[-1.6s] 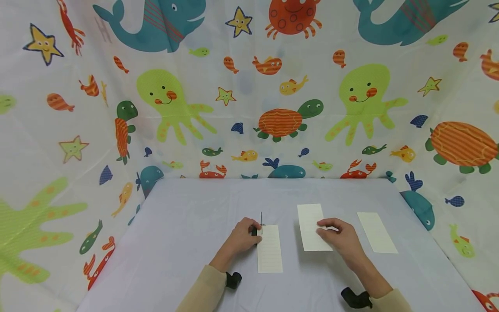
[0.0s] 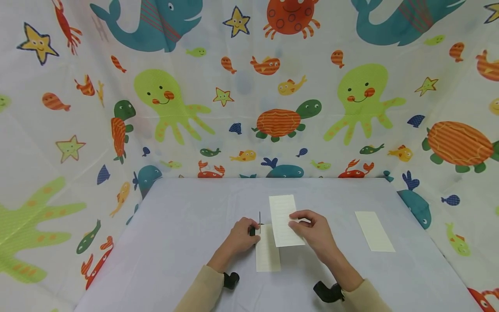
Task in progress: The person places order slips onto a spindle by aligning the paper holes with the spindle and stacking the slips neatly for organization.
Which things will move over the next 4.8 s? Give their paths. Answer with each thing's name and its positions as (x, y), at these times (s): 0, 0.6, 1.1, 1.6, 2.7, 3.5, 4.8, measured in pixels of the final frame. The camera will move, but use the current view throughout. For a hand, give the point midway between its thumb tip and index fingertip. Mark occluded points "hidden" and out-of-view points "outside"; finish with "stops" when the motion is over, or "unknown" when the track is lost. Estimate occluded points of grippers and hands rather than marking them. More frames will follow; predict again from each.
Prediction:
white lined order slip: (286, 220) (278, 220) (273, 221) (270, 225) stops
left hand: (254, 235) (249, 217) (252, 202) (254, 204) stops
right hand: (286, 221) (278, 222) (273, 222) (271, 226) stops

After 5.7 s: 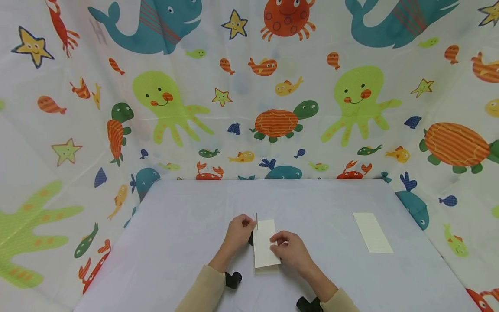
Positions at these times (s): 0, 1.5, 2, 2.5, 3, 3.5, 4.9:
left hand: (250, 225) (250, 232) (252, 236) stops
right hand: (267, 247) (268, 255) (268, 255) (277, 255) (293, 250) (306, 250) (352, 230)

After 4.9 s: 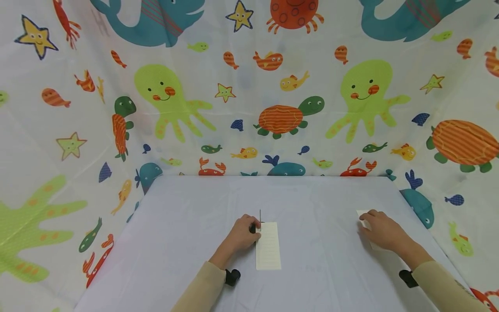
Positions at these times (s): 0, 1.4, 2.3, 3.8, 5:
white lined order slip: (375, 230) (375, 230) (374, 234) (352, 227) (322, 234)
right hand: (356, 228) (374, 229) (374, 230) (351, 226) (320, 233)

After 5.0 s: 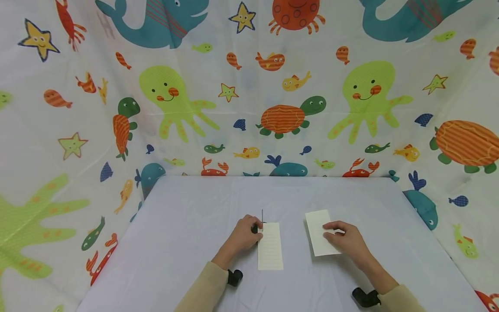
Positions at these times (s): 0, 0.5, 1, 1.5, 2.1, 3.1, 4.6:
white lined order slip: (323, 232) (316, 233) (310, 230) (305, 227) (296, 223) (278, 219) (272, 226)
left hand: (257, 233) (258, 233) (258, 233) (259, 236) (257, 235) (254, 201) (255, 205)
right hand: (321, 232) (314, 232) (307, 228) (302, 225) (293, 222) (275, 218) (270, 225)

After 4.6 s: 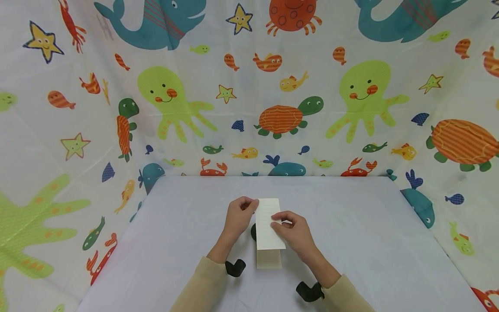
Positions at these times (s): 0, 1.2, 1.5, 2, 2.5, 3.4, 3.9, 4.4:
white lined order slip: (270, 224) (269, 224) (270, 225) (269, 225) (270, 233) (270, 239) (268, 243) (269, 244)
left hand: (253, 203) (255, 204) (256, 205) (255, 206) (253, 214) (254, 219) (254, 224) (254, 225)
right hand: (268, 222) (267, 223) (269, 224) (268, 226) (267, 233) (268, 239) (269, 245) (271, 249)

